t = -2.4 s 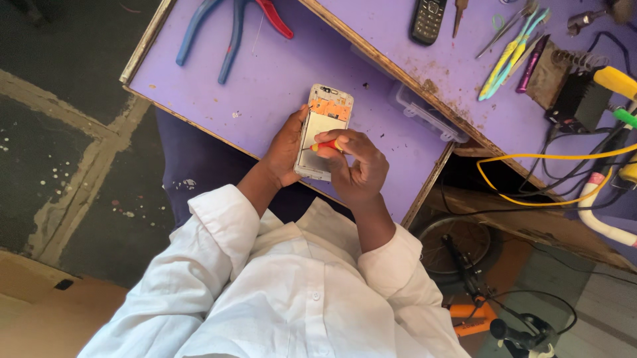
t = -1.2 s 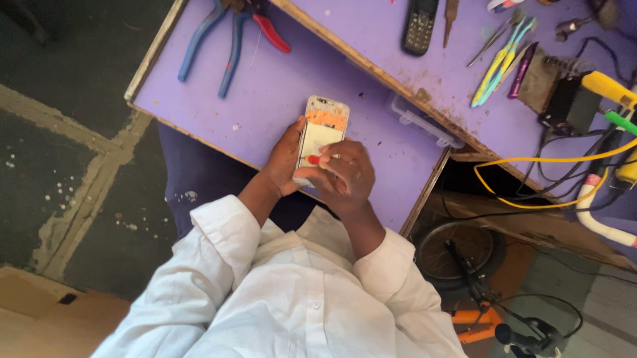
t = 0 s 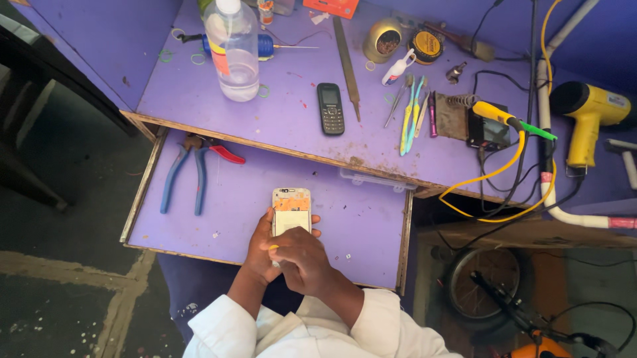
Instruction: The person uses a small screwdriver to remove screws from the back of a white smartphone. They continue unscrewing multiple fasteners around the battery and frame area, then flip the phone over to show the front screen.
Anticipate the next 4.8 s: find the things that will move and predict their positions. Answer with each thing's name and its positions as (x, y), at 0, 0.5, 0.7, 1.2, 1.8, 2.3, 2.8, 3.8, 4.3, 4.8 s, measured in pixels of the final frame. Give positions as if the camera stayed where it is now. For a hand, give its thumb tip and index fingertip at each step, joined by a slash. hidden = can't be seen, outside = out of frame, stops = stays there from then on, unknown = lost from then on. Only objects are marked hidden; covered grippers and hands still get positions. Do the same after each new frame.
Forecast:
white smartphone with open back: (292, 222) (296, 232) (308, 234) (327, 238) (327, 243) (327, 244) (324, 246) (326, 247) (323, 247) (325, 253)
small red and yellow screwdriver: (273, 248) (284, 264) (298, 265) (312, 269) (318, 270) (315, 270) (316, 271) (321, 269) (318, 272) (335, 270)
left hand: (270, 201)/(309, 197) (276, 211)/(312, 207) (289, 216)/(324, 213) (312, 212)/(346, 213) (313, 219)/(345, 217) (313, 226)/(346, 223) (310, 226)/(342, 224) (313, 227)/(345, 224) (311, 230)/(339, 226) (312, 235)/(340, 231)
right hand: (274, 253)/(272, 252) (280, 266)/(286, 268) (292, 271)/(299, 268) (302, 270)/(308, 270) (311, 272)/(320, 274) (308, 276)/(315, 273) (316, 270)/(318, 273) (313, 269)/(324, 268) (319, 275)/(323, 276) (341, 273)/(349, 271)

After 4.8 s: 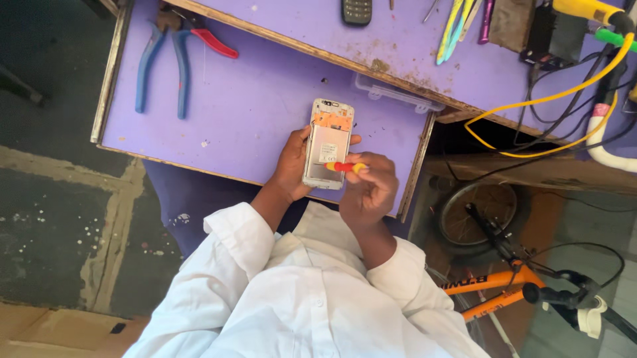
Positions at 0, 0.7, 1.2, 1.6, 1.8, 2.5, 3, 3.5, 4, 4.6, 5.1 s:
white smartphone with open back: (328, 144) (331, 154) (334, 157) (335, 158) (335, 162) (343, 162) (346, 158) (348, 157) (347, 154) (344, 149) (339, 151)
small red and yellow screwdriver: (341, 167) hidden hidden hidden hidden (408, 171) (390, 186) (393, 186) (385, 179) (387, 175) (373, 183)
left hand: (311, 115)/(354, 115) (313, 132)/(351, 130) (316, 138)/(354, 136) (319, 136)/(358, 135) (320, 135)/(359, 136) (325, 139)/(365, 138) (327, 139)/(366, 135) (328, 138)/(367, 134) (328, 133)/(368, 131) (327, 114)/(371, 111) (321, 121)/(364, 116)
right hand: (351, 173)/(363, 171) (319, 178)/(322, 172) (319, 182)/(324, 174) (322, 182)/(329, 173) (348, 149)/(359, 139) (413, 162)/(435, 146) (401, 191)/(405, 192) (402, 189)/(408, 193) (388, 181)/(396, 178) (373, 165)/(398, 159) (356, 188)/(379, 181)

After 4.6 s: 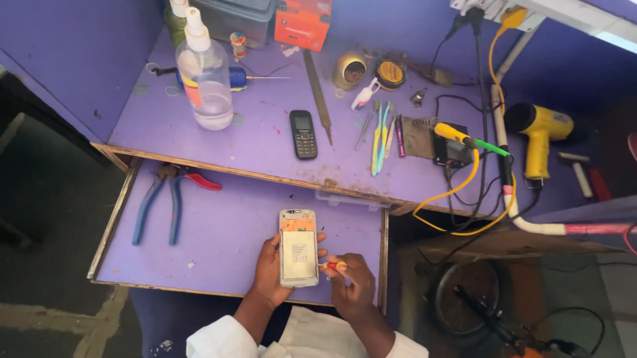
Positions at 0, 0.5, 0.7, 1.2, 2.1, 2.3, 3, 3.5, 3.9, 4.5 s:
white smartphone with open back: (299, 248) (295, 250) (291, 251) (252, 242) (247, 232) (254, 232) (272, 216) (273, 210) stops
small red and yellow screwdriver: (332, 266) (323, 275) (321, 273) (267, 270) (261, 249) (271, 253) (294, 230) (296, 225) (292, 222) (294, 214)
left hand: (280, 221)/(317, 213) (275, 227)/(313, 218) (271, 228)/(308, 218) (232, 220)/(268, 211) (226, 210)/(261, 201) (234, 209)/(269, 199) (253, 196)/(289, 191) (254, 190)/(289, 187) (248, 187)/(284, 183) (252, 186)/(284, 181)
right hand: (322, 259)/(336, 250) (311, 282)/(326, 272) (315, 272)/(326, 265) (263, 260)/(275, 259) (258, 241)/(267, 237) (259, 240)/(275, 237) (277, 224)/(299, 220) (276, 221)/(297, 215) (277, 216)/(295, 207) (287, 212)/(300, 201)

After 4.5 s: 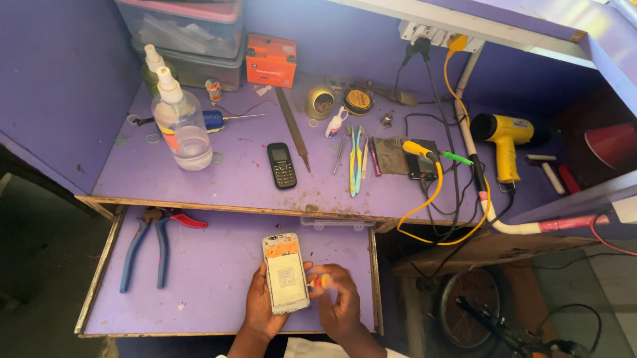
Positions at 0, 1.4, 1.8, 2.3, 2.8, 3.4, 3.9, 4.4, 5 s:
white smartphone with open back: (286, 272) (282, 274) (280, 275) (277, 275) (274, 272) (270, 266) (273, 262) (273, 256) (273, 257)
small red and yellow screwdriver: (317, 282) (315, 288) (314, 287) (312, 290) (307, 283) (307, 277) (317, 275) (320, 258) (313, 238)
left hand: (261, 250)/(297, 237) (258, 251)/(295, 239) (255, 252)/(294, 239) (253, 252)/(291, 240) (248, 251)/(288, 239) (244, 245)/(284, 233) (248, 246)/(287, 234) (247, 242)/(288, 231) (247, 238)/(288, 229)
right hand: (307, 280)/(323, 266) (307, 281)/(320, 276) (308, 284)/(320, 275) (306, 289)/(322, 278) (307, 285)/(313, 274) (306, 276)/(317, 267) (322, 281)/(333, 272) (330, 263)/(345, 254) (321, 239)/(335, 233)

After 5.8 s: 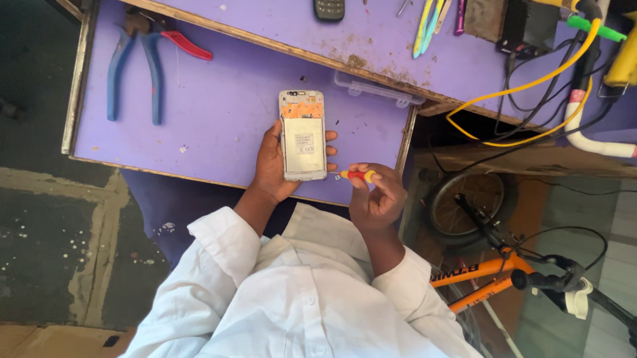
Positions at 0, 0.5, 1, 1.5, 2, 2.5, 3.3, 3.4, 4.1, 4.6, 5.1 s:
small red and yellow screwdriver: (353, 175) (349, 175) (356, 173) (332, 152) (344, 140) (356, 129) (344, 167) (342, 170) (344, 171) (345, 167) (349, 167)
left hand: (276, 113)/(323, 110) (279, 113)/(324, 109) (281, 111)/(326, 107) (281, 115)/(321, 110) (286, 114)/(322, 109) (284, 112)/(327, 111) (281, 104)/(324, 103) (280, 106)/(323, 104) (290, 128)/(320, 113) (293, 127)/(320, 106) (273, 110)/(319, 102)
right hand: (353, 179)/(375, 175) (348, 179)/(368, 174) (358, 178)/(378, 174) (307, 190)/(310, 117) (317, 157)/(321, 117) (365, 130)/(356, 111) (333, 171)/(356, 158) (333, 174)/(355, 161) (340, 176)/(366, 169) (340, 172)/(367, 165) (344, 171)/(370, 166)

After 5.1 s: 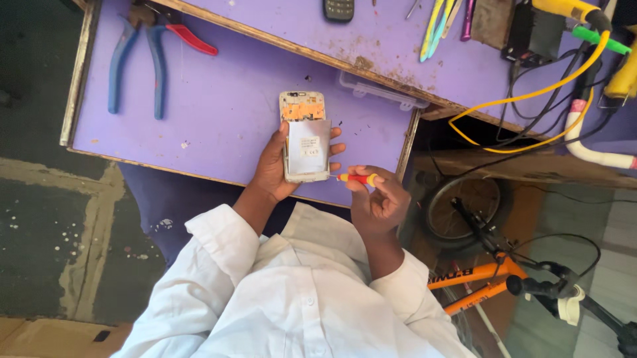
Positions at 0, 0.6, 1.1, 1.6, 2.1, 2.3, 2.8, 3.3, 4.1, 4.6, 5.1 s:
small red and yellow screwdriver: (355, 179) (355, 176) (340, 169) (336, 166) (331, 169) (330, 165) (337, 167) (338, 170) (332, 168) (336, 164) (337, 169)
left hand: (280, 118)/(326, 110) (284, 112)/(331, 110) (280, 96)/(330, 94) (270, 95)/(320, 89) (268, 97)/(318, 90) (268, 96)/(319, 89) (274, 98)/(322, 93) (278, 98)/(326, 94) (278, 93)/(328, 88) stops
right hand: (350, 183)/(378, 179) (347, 180)/(375, 174) (324, 169)/(351, 160) (331, 165)/(343, 160) (323, 170)/(342, 164) (330, 168)/(337, 160) (332, 167)/(350, 160) (329, 169)/(346, 161) (321, 173)/(338, 165) (331, 166)/(342, 157) (331, 167)/(345, 162)

